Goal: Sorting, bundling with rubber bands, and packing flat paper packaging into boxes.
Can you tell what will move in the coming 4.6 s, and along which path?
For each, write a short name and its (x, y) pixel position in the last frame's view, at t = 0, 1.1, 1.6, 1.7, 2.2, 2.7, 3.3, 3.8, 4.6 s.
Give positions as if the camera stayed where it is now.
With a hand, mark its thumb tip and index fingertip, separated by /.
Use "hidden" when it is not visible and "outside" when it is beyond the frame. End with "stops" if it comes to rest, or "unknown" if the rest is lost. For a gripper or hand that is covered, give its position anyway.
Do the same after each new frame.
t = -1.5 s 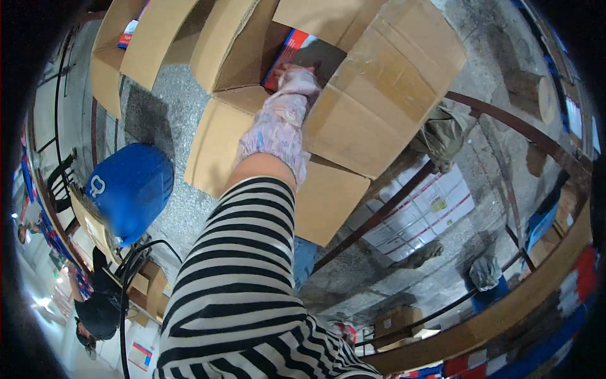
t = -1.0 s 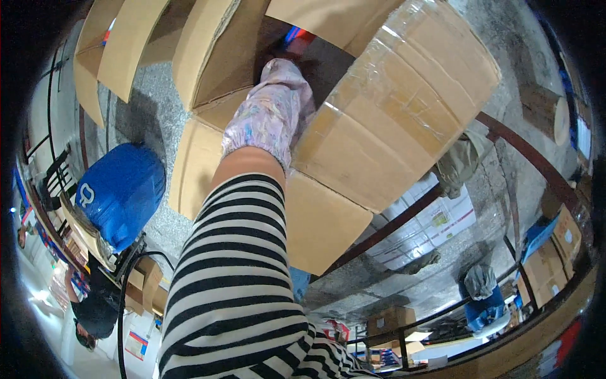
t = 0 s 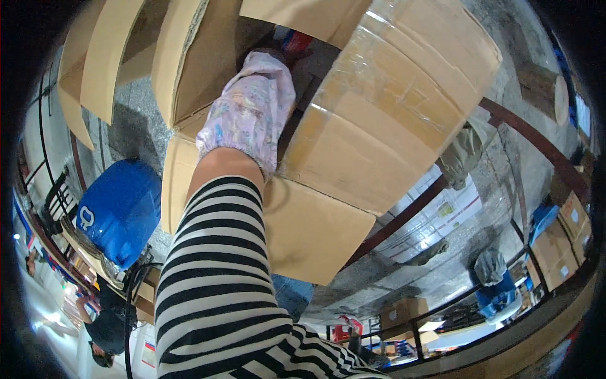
bundle of flat red, white and blue Eagle cartons: (301, 45) (287, 99) (186, 32) (74, 68) outside outside outside outside outside
second bundle of flat red, white and blue Eagle cartons: hidden (314, 131) (235, 204) (155, 222) (236, 341) outside outside outside outside
left hand: (302, 99)/(290, 90) (269, 49)/(254, 48) (48, 178)/(89, 125) (39, 221)/(61, 180) unknown

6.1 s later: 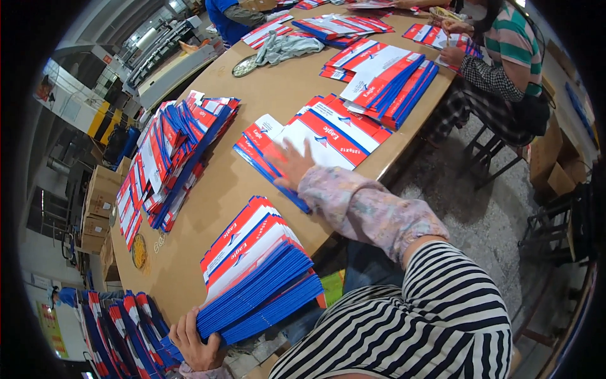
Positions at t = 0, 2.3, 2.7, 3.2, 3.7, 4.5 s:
bundle of flat red, white and blue Eagle cartons: (260, 308) (167, 278) (184, 266) (227, 298) (227, 291) (203, 271)
second bundle of flat red, white and blue Eagle cartons: (244, 270) (153, 244) (168, 239) (211, 274) (216, 260) (183, 250)
thin tan rubber band: hidden (124, 269) (142, 261) (185, 309) (175, 306) (152, 284)
thin tan rubber band: hidden (152, 287) (169, 278) (211, 320) (201, 316) (195, 280)
right hand: (279, 180)/(269, 154) (223, 255)/(170, 221) (233, 247)/(181, 213) (259, 275)/(201, 255) (260, 266)/(199, 246) (239, 243)/(180, 226)

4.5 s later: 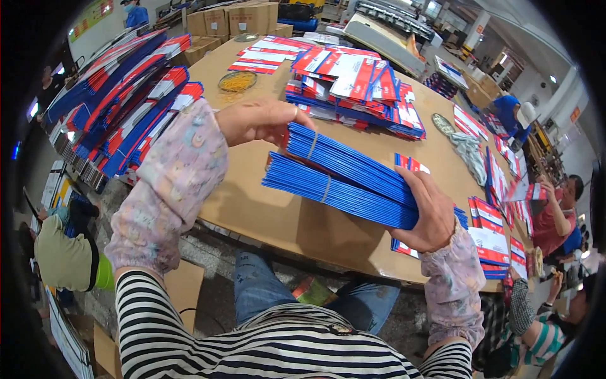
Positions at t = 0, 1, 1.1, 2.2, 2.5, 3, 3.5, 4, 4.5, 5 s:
bundle of flat red, white and blue Eagle cartons: (346, 197) (345, 213) (344, 210) (330, 214) (335, 196) (339, 187) (345, 184) (338, 192) (337, 244) (337, 239)
second bundle of flat red, white and blue Eagle cartons: (360, 169) (356, 181) (355, 178) (351, 196) (350, 173) (356, 164) (362, 162) (353, 167) (342, 227) (343, 235)
thin tan rubber band: (312, 142) hidden hidden hidden hidden (308, 205) (286, 186) (265, 167) (246, 174) (235, 179)
thin tan rubber band: (327, 189) (326, 207) (326, 205) (267, 177) (284, 172) (317, 163) (320, 158) (275, 143) (251, 162) (236, 174)
left hand: (295, 126)/(308, 131) (271, 131)/(272, 135) (263, 126)/(265, 130) (265, 194)/(257, 181) (297, 183)/(288, 171) (306, 183)/(297, 167) (304, 173)/(297, 163) (249, 147)/(250, 140) (227, 192)/(225, 189) (223, 172)/(222, 172)
right hand: (395, 225)/(401, 169) (393, 237)/(398, 183) (392, 236)/(398, 181) (336, 227)/(355, 185) (360, 217)/(382, 179) (368, 215)/(392, 177) (373, 216)/(398, 178) (367, 221)/(391, 179) (336, 280)/(330, 252) (327, 282)/(324, 264)

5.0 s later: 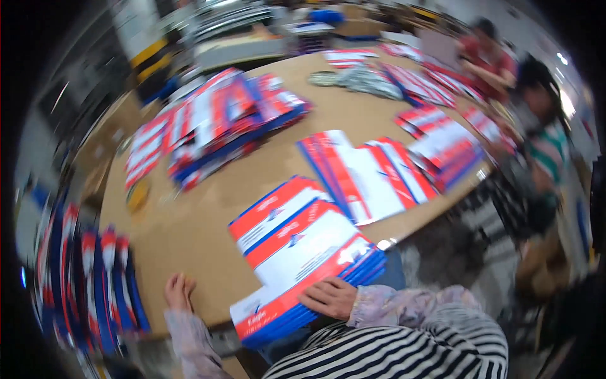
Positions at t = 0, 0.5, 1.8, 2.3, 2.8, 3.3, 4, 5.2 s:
bundle of flat red, white and blue Eagle cartons: (298, 265) (304, 260) (311, 257) (308, 255) (302, 261) (294, 284) (222, 196) (261, 245)
second bundle of flat red, white and blue Eagle cartons: (301, 258) (310, 257) (313, 254) (311, 253) (304, 251) (298, 278) (223, 162) (258, 220)
left hand: (180, 274)/(180, 274) (182, 272)/(182, 272) (141, 186)/(143, 187) (131, 186)/(132, 187) (226, 240)/(240, 264) (255, 271)/(261, 273) (187, 237)/(178, 214) (219, 253)/(200, 237)
right hand: (320, 306)/(302, 295) (314, 310)/(300, 300) (335, 306)/(327, 299) (326, 314)/(320, 302) (307, 301)/(290, 287) (302, 333)/(291, 324) (289, 235)/(313, 191) (313, 228)/(313, 202)

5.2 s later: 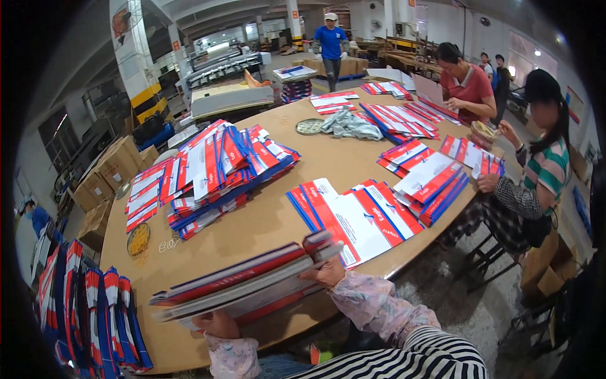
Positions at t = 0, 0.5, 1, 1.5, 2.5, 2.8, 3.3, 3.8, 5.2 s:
bundle of flat red, white and blue Eagle cartons: (251, 292) (267, 299) (261, 291) (259, 303) (269, 298) (265, 299) (262, 298) (265, 297) (272, 298)
second bundle of flat red, white and blue Eagle cartons: (246, 270) (262, 283) (257, 276) (257, 284) (263, 283) (259, 288) (258, 288) (262, 284) (264, 274)
left hand: (214, 300)/(196, 287) (227, 305)/(215, 293) (222, 303)/(209, 286) (220, 312)/(209, 299) (229, 290)/(230, 291) (226, 295)/(228, 296) (225, 296)/(228, 295) (227, 291)/(231, 294) (242, 278)/(235, 290)
right hand: (297, 274)/(295, 251) (302, 280)/(299, 254) (301, 283)/(294, 256) (297, 279)/(295, 264) (310, 206)/(321, 192) (384, 204)/(392, 177) (417, 219)/(421, 195) (418, 213)/(425, 192) (271, 251)/(263, 221)

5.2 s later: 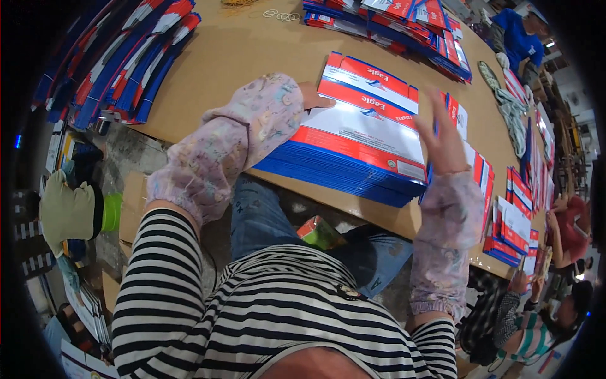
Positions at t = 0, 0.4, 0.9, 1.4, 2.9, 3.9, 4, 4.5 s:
bundle of flat red, white and blue Eagle cartons: (350, 152) (356, 142) (357, 140) (359, 145) (364, 150) (353, 156) stops
second bundle of flat red, white and blue Eagle cartons: (360, 123) (363, 120) (366, 120) (366, 123) (372, 127) hidden hidden hidden
thin stack of flat Eagle cartons: hidden hidden hidden hidden (537, 180) (365, 126) (379, 108) (377, 106)
left hand: (339, 106)/(315, 107) (309, 111)/(303, 110) (308, 108)/(307, 102) (306, 105)/(305, 100) (319, 117)/(312, 103) (270, 65)/(264, 53) (271, 64)/(269, 53) (312, 110)/(307, 100)
right hand: (409, 121)/(428, 93) (336, 152)/(353, 127) (331, 154)/(354, 127) (332, 157)/(352, 131) (512, 169)/(526, 151) (391, 166)/(383, 141) (421, 159)/(410, 125) (440, 159)/(447, 152)

